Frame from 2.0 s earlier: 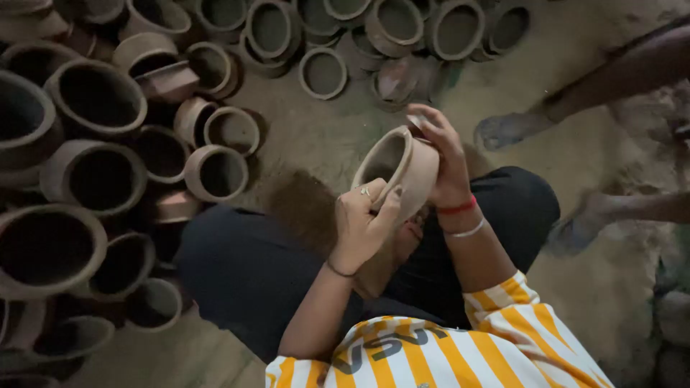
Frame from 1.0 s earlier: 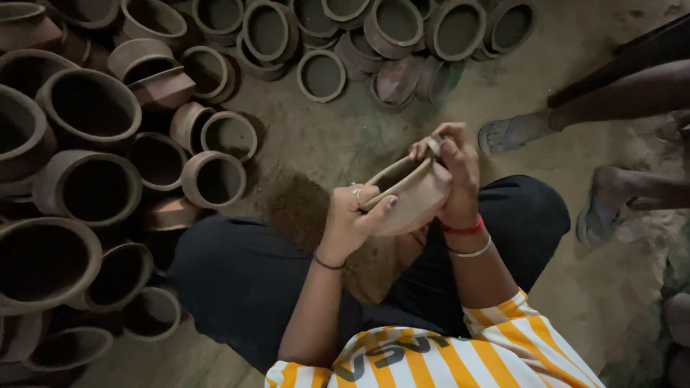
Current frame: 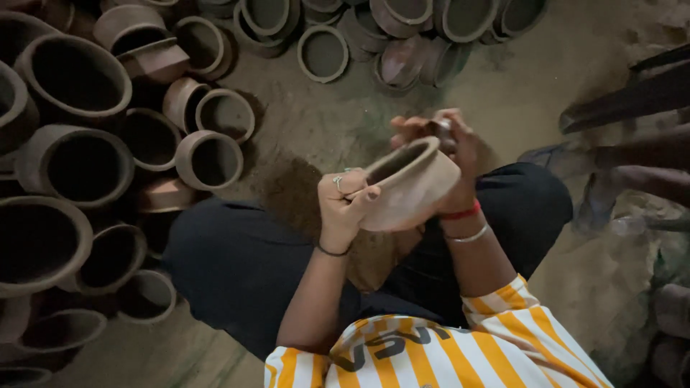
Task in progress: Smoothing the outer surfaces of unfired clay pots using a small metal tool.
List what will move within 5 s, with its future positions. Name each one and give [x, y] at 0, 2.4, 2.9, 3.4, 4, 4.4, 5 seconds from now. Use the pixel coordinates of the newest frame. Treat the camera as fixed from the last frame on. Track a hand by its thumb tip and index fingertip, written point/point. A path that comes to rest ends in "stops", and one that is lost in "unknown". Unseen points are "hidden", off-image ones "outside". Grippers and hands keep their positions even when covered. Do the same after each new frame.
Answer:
small unfired clay pot: [408, 188] outside [117, 384] [84, 386] stops
small unfired clay pot: [322, 54] [322, 54] [322, 54] [322, 54] [322, 54] [322, 54] [354, 75]
metal ring scraping tool: [440, 131] hidden hidden hidden [472, 120] [450, 148] [445, 142]
left hand: [376, 187]/[347, 204] outside [90, 373]/[101, 369] outside/[2, 350] [352, 75]/[349, 70] [336, 101]/[335, 95] [366, 105]/[364, 106]

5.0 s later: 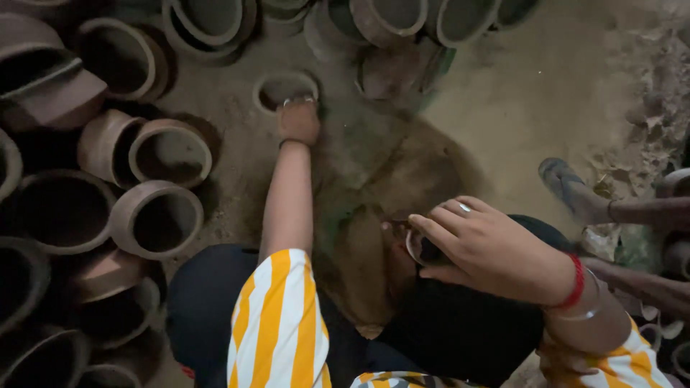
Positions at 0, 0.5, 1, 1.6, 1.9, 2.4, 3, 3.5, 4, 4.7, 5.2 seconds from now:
small unfired clay pot: [287, 95] [409, 177] [376, 297] [410, 339] [385, 363] [391, 334] [382, 344] [376, 369] [346, 369] [383, 350] [388, 351]
metal ring scraping tool: [424, 246] [473, 167] [460, 254] [483, 313] [475, 309] [464, 303] [408, 341] [445, 331] [432, 376] [495, 361] hidden
left hand: [310, 110]/[307, 108] [396, 145]/[368, 166] [328, 301]/[332, 242] [353, 331]/[406, 316] [369, 326]/[369, 261] [350, 324]/[340, 303] [356, 303]/[362, 273] [346, 375]/outside outside [356, 368]/[292, 345] [354, 327]/[347, 270]
right hand: [424, 274]/[408, 214] [462, 184]/[460, 142] [479, 264]/[460, 213] [472, 320]/[476, 298] [402, 354]/[391, 335] [438, 307]/[454, 293] [414, 348]/[400, 323] [418, 317]/[431, 326] outside/[414, 322] [500, 372]/[488, 344] [392, 362]/[388, 344]

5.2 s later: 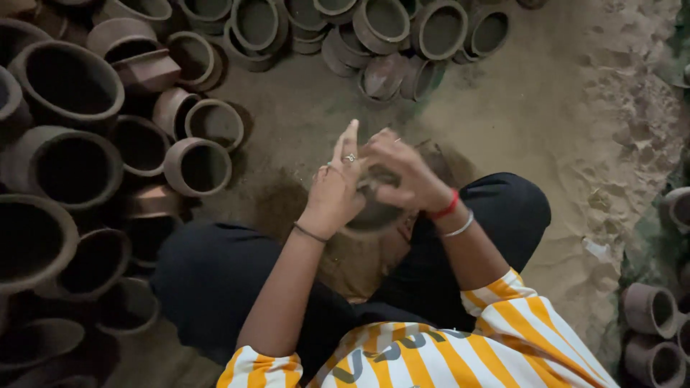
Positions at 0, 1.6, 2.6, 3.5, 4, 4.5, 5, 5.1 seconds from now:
small unfired clay pot: [374, 194] [371, 174] [358, 184] [356, 181] [338, 180] [350, 182] [379, 176] [384, 181]
metal ring scraping tool: hidden hidden [382, 191] [384, 202] [367, 205] [372, 208] [378, 199] [379, 197]
left hand: [353, 188]/[351, 121] [353, 163]/[342, 152] [356, 179]/[359, 182] [314, 161]/[319, 161] [290, 153]/[313, 174] [307, 154]/[328, 171] [369, 181]/[358, 193] [383, 190]/[360, 203]
right hand: [375, 185]/[371, 162] [361, 178]/[356, 146] [362, 192]/[377, 165] [361, 206]/[379, 171] [350, 205]/[358, 183] [351, 203]/[363, 183] [366, 161]/[366, 143] [379, 159]/[376, 148]

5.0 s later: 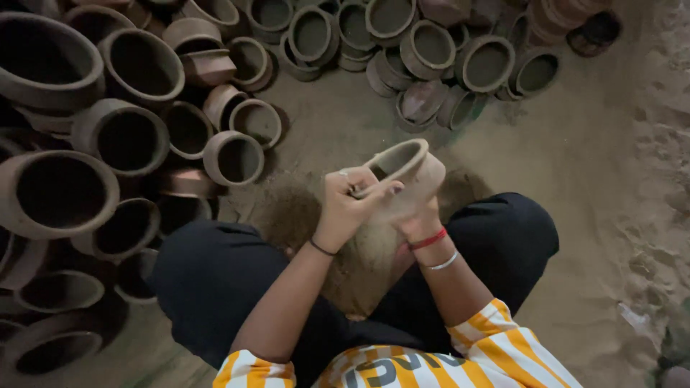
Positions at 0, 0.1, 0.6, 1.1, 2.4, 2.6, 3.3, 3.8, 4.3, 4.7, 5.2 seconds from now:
small unfired clay pot: [401, 180] [405, 186] [384, 176] [358, 174] [379, 182] [384, 188] [392, 196] [390, 196] [379, 195] [379, 181] [397, 215]
metal ring scraping tool: [397, 199] [398, 198] [406, 189] [388, 191] [388, 185] [442, 140] [454, 178] [444, 177] [432, 175] [426, 169] [475, 178]
left hand: [391, 180]/[379, 192] [403, 191]/[378, 201] [381, 165]/[379, 197] [356, 156]/[357, 182] [349, 153]/[353, 184] [353, 153]/[362, 182] [352, 227]/[381, 178] [404, 246]/[407, 200] [416, 231]/[423, 206] [395, 216]/[397, 191] [356, 220]/[387, 188]
right hand: [392, 164]/[395, 149] [404, 166]/[403, 157] [387, 193]/[408, 162] [378, 197]/[392, 175] [371, 188]/[383, 161] [435, 151]/[434, 127] [448, 196]/[440, 158] [438, 188]/[427, 169] [425, 182]/[414, 165] [432, 173]/[417, 154] [474, 187]/[464, 159]

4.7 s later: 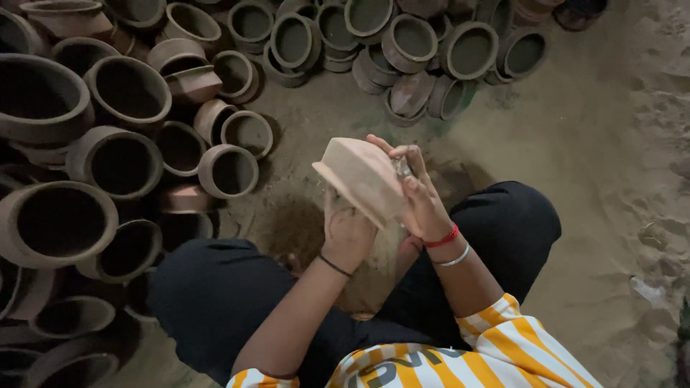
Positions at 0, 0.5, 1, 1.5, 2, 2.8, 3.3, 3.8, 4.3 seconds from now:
small unfired clay pot: [361, 183] [381, 216] [380, 201] [373, 185] [324, 161] [374, 196] [349, 170] [384, 194] [349, 180]
metal ring scraping tool: [403, 168] [448, 173] [438, 184] [416, 170] [397, 170] [378, 194] [364, 211] [364, 217] [363, 222]
left hand: [383, 216]/[383, 191] [338, 226]/[370, 190] [360, 233]/[379, 191] [406, 231]/[407, 208] [276, 154]/[297, 144] [353, 179]/[373, 181] [314, 166]/[341, 178] [373, 186]/[373, 205] [306, 165]/[331, 160]
right hand: [409, 172]/[393, 154] [448, 183]/[436, 155] [427, 206]/[419, 177] [420, 178]/[408, 162] [400, 180]/[392, 153] [391, 145]/[390, 138] [343, 210]/[363, 191] [401, 143]/[397, 133] [347, 220]/[362, 195]

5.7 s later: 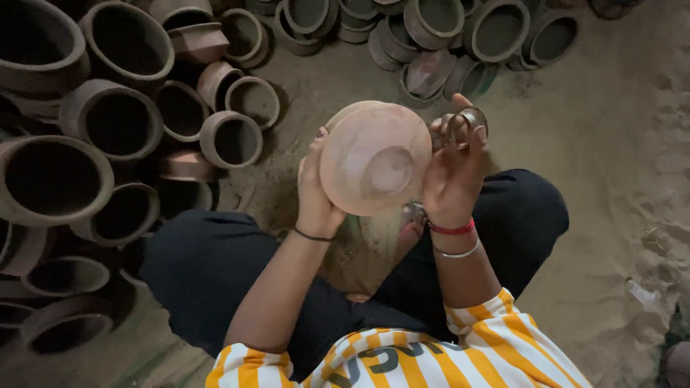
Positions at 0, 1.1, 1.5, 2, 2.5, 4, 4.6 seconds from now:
small unfired clay pot: [374, 157] [382, 173] [374, 167] [374, 173] [384, 168] [374, 164] [396, 177]
metal ring scraping tool: [467, 125] [393, 205] [397, 206] [409, 178] [407, 195] [430, 153] [477, 120]
left hand: [316, 137]/[342, 131] [355, 133]/[368, 166] [341, 128]/[360, 153] [353, 144]/[362, 169] [345, 137]/[362, 156] [330, 144]/[346, 150] [400, 184]/[359, 192]
right hand: [481, 134]/[460, 102] [368, 205]/[401, 181] [368, 197]/[402, 169] [375, 193]/[417, 153] [383, 191]/[421, 166] [417, 158]/[432, 133] [494, 127]/[472, 102]

